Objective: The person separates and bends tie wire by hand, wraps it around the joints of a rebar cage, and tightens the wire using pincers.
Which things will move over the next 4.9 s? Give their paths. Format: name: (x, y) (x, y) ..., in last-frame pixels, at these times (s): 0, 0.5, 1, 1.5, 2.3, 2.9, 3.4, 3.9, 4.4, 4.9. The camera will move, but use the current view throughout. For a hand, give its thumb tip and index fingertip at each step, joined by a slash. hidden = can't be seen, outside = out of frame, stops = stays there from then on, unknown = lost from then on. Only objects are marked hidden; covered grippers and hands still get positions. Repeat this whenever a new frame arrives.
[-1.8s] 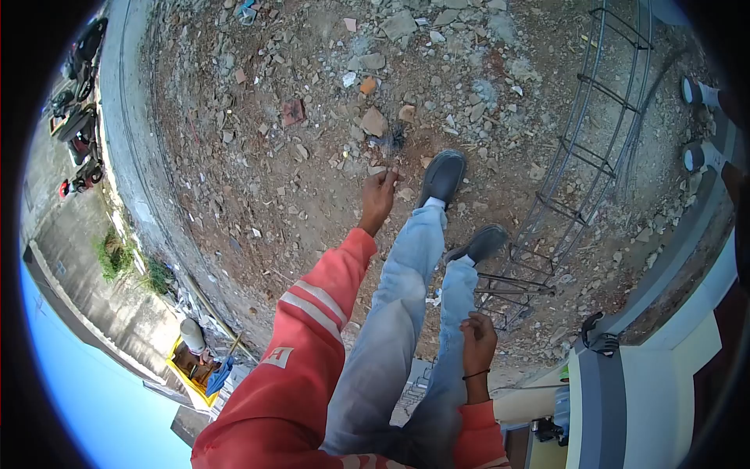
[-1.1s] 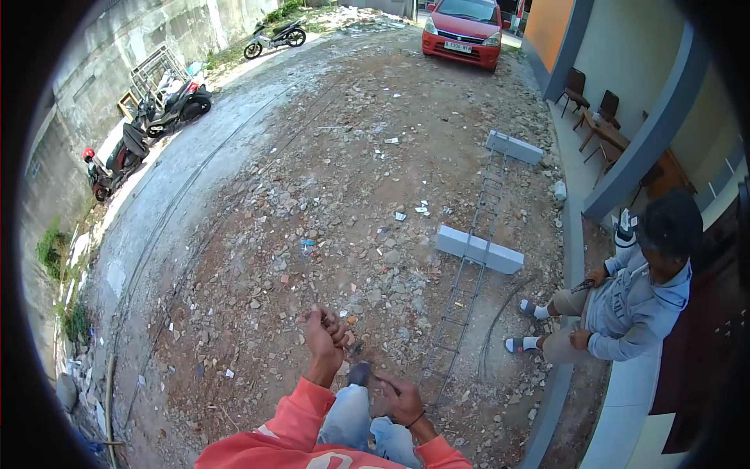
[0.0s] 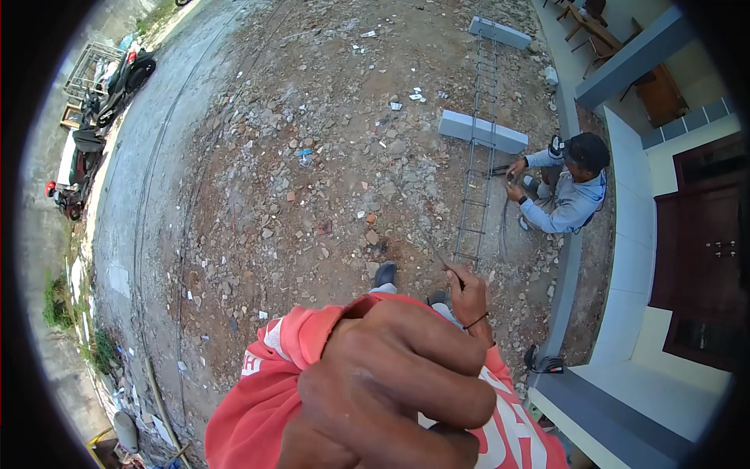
thin tie wire strands: (431, 246) (414, 229) (390, 214) (389, 198) (432, 213) (437, 223) (441, 225) (436, 214) (443, 207) (430, 206)
left hand: (485, 454)/outside (471, 384)/(465, 385) (358, 173)/(382, 171) (352, 149)/(367, 139) (427, 236)/(430, 228) (428, 238)/(433, 232) (429, 231)/(436, 231) (432, 229)/(431, 217) (426, 235)/(429, 221) (424, 230)/(435, 235)
right hand: (451, 274)/(448, 267) (449, 267)/(446, 263) (429, 262)/(425, 248) (435, 266)/(436, 265) (436, 213)/(434, 210) (442, 221)/(442, 220) (450, 222)/(452, 229) (461, 215)/(458, 211) (458, 187)/(461, 193) (468, 188)/(465, 186)

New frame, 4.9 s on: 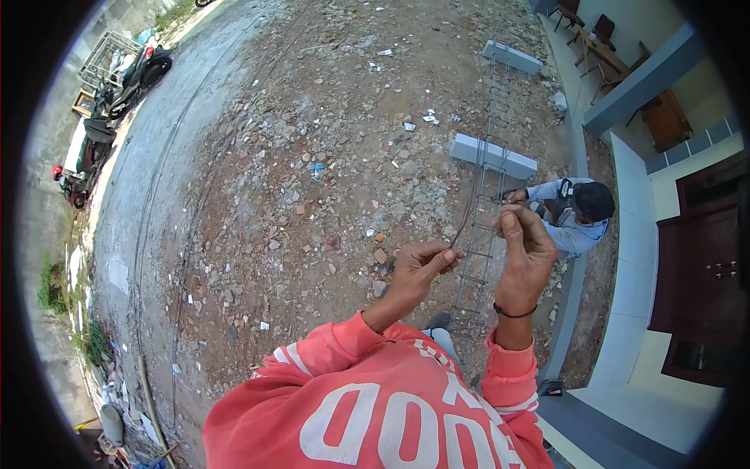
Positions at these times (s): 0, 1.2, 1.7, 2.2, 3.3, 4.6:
thin tie wire strands: (462, 230) (500, 249) (430, 225) (449, 231) (459, 230) (476, 238)
left hand: (452, 252)/(461, 257) (378, 207)/(364, 199) (415, 179)/(431, 178) (443, 197)/(459, 196) (428, 167)/(420, 132) (477, 234)/(471, 185)
right hand: (502, 215)/(497, 212) (595, 280)/(570, 280) (445, 265)/(438, 272) (463, 272)/(456, 267) (473, 282)/(466, 283) (481, 276)/(470, 272)

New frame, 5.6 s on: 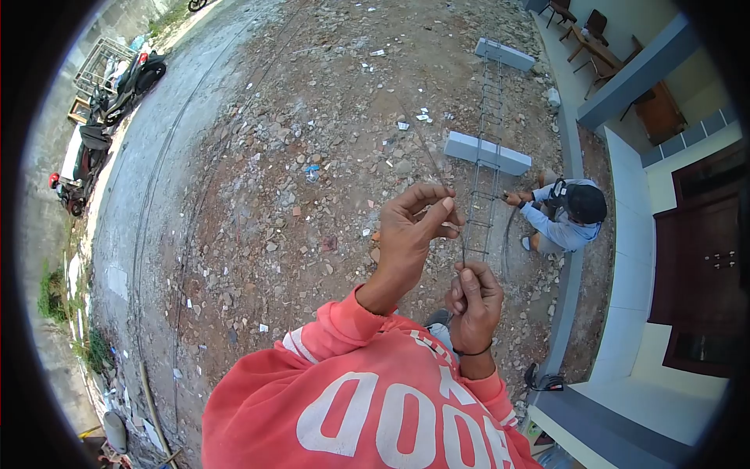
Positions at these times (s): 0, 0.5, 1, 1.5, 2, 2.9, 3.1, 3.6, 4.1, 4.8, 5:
thin tie wire strands: (458, 223) (459, 224) (453, 228) (454, 213) (467, 210) (462, 218) (456, 223) (449, 227) (445, 231) (450, 214) (446, 201)
left hand: (450, 202)/(450, 193) (444, 198)/(447, 193) (435, 195)/(444, 194) (436, 172)/(442, 169) (455, 174)/(449, 155) (456, 169)/(462, 158) (456, 173)/(460, 161) (457, 180)/(458, 165) (436, 171)/(429, 156) (402, 168)/(397, 154) (452, 184)/(436, 168)
right hand: (467, 270)/(457, 266) (466, 272)/(457, 267) (463, 275)/(455, 270) (466, 277)/(456, 273) (473, 278)/(464, 272) (465, 284)/(458, 282) (460, 286)/(452, 282) unknown

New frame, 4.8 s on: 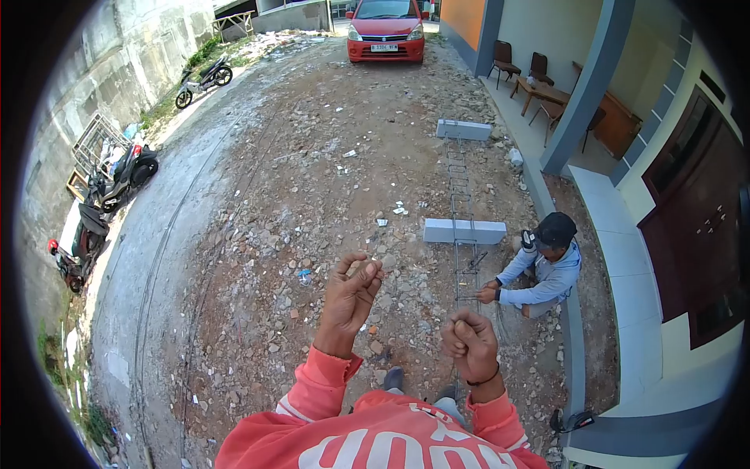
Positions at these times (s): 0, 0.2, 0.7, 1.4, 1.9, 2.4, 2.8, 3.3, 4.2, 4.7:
thin tie wire strands: (410, 293) (407, 284) (399, 278) (447, 272) (436, 299) (400, 303) (403, 296) (540, 340) (442, 350) (449, 321)
left hand: (368, 266)/(363, 255) (402, 271)/(387, 262) (394, 254)/(395, 248) (350, 211)/(362, 201) (331, 214)/(343, 215) (343, 201)/(357, 202) (342, 193)/(360, 197) (466, 364)/(473, 371) (418, 337)/(423, 336) (427, 295)/(425, 289)
right hand: (454, 328)/(440, 332) (411, 319)/(412, 322) (404, 325)/(402, 326) (518, 329)/(508, 330) (495, 379)/(492, 388) (431, 379)/(414, 380) (442, 351)/(422, 357) (583, 311)/(571, 305) (511, 381)/(523, 374) (475, 349)/(466, 351)

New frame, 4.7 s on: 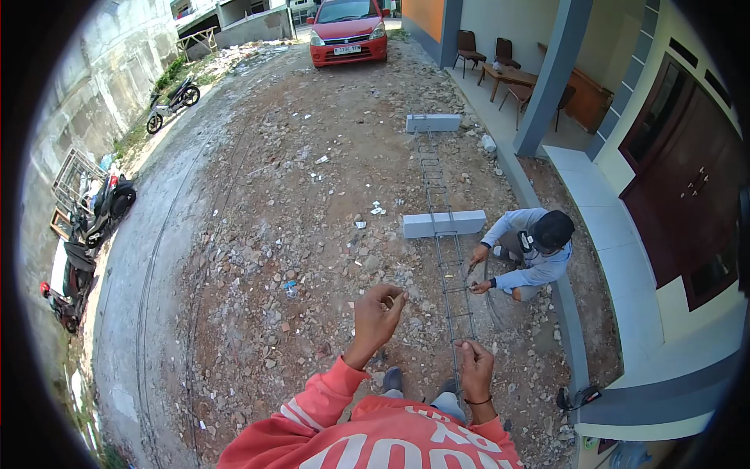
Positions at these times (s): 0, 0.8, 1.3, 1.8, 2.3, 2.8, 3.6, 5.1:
thin tie wire strands: (431, 319) (360, 296) (354, 310) (343, 310) (341, 307) (329, 314) (324, 321) (349, 308)
left hand: (404, 295)/(402, 289) (318, 253)/(337, 242) (298, 250)/(309, 242) (277, 243)/(281, 232) (274, 238)/(281, 228) (243, 220)/(252, 212) (239, 221)/(247, 213) (257, 230)/(265, 223)
right hand: (463, 344)/(454, 346) (414, 362)/(404, 363) (421, 372)/(413, 369) (427, 383)/(417, 382) (427, 382)/(422, 380) (443, 398)/(436, 403) (447, 410)/(440, 416) (456, 387)/(448, 389)

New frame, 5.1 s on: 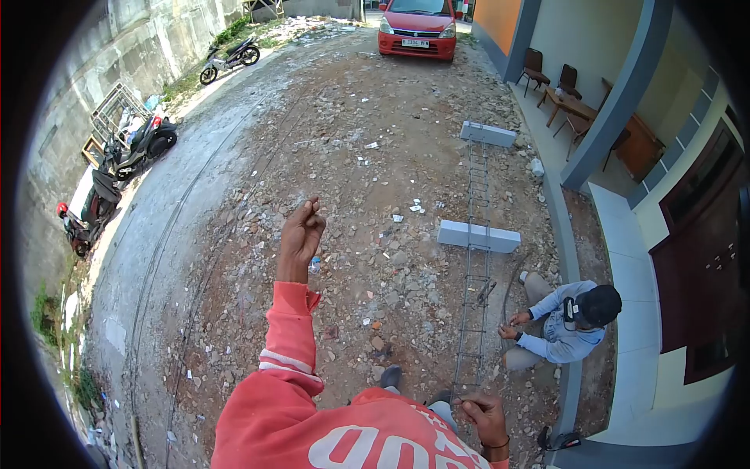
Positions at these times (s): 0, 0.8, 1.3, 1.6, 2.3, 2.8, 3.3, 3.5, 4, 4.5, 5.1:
thin tie wire strands: (384, 303) (395, 274) (382, 281) (376, 306) (382, 287) (360, 296) (359, 297) (369, 284) (350, 310) (363, 318) (358, 329)
left hand: (305, 202)/(315, 197) (309, 173)/(318, 167) (286, 174)/(292, 169) (278, 179)/(280, 173) (276, 177)/(269, 167) (260, 183)/(247, 172) (261, 167)/(265, 161) (269, 168)/(274, 162) (261, 186)/(256, 174) (258, 198)/(274, 198) (296, 236)/(298, 237)
right hand: (466, 402)/(457, 403) (469, 387)/(473, 390) (474, 389)/(478, 389) (499, 412)/(490, 412) (486, 394)/(490, 398) (466, 416)/(467, 415) (493, 437)/(487, 414) (477, 409)/(479, 411) (474, 428)/(472, 428) (472, 408)/(469, 405) (426, 406)/(423, 398)

